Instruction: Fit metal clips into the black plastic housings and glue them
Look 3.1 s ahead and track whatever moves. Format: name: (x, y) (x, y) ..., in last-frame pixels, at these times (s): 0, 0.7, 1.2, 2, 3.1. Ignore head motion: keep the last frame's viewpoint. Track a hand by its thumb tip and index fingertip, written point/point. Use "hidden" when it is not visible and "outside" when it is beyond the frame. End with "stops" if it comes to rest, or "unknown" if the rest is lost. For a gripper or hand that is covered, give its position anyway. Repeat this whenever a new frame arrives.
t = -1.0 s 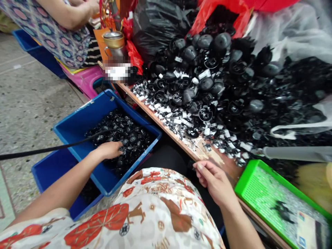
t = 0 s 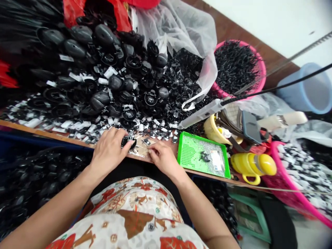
black plastic housing: (128, 142) (124, 141) (120, 155) (138, 156) (140, 157)
small metal clip: (147, 142) hidden hidden (139, 152) hidden
left hand: (131, 140)/(126, 136) (124, 141)/(114, 134) (124, 152)/(119, 146) (141, 155)/(137, 150) (145, 156)/(140, 151)
right hand: (151, 150)/(147, 148) (146, 148)/(142, 147) (142, 146)/(142, 148) (140, 162)/(137, 152) (164, 134)/(162, 135)

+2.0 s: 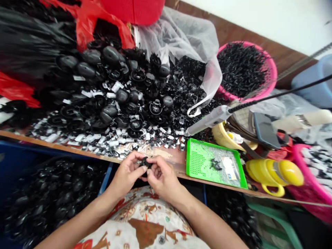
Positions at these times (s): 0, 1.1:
right hand: (147, 173)/(144, 163) (170, 143)/(168, 143)

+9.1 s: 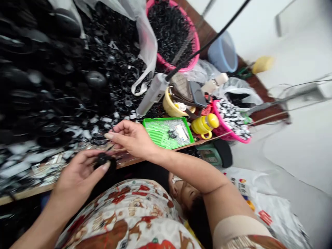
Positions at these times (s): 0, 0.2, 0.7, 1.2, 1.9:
black plastic housing: hidden (102, 166) (98, 168) (98, 166) (94, 173)
right hand: (102, 138)/(114, 139) (89, 150)/(107, 150) (91, 150)/(109, 151) (96, 148)/(112, 152) (92, 157)/(109, 159)

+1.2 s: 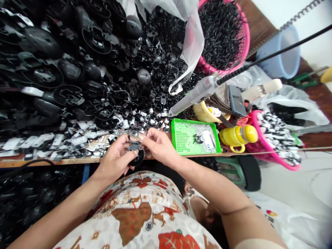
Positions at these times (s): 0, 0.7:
left hand: (141, 150)/(137, 144) (131, 151)/(130, 148)
right hand: (136, 138)/(147, 144) (133, 145)/(144, 150)

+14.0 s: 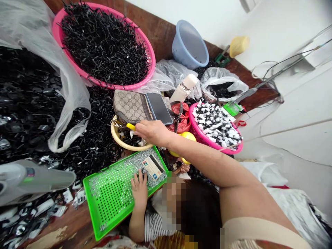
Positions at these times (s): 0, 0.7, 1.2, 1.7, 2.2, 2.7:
right hand: (134, 132)/(137, 131) (140, 150)/(139, 149) (127, 167)/(132, 174) (117, 183)/(123, 188) (72, 215)/(77, 204) outside

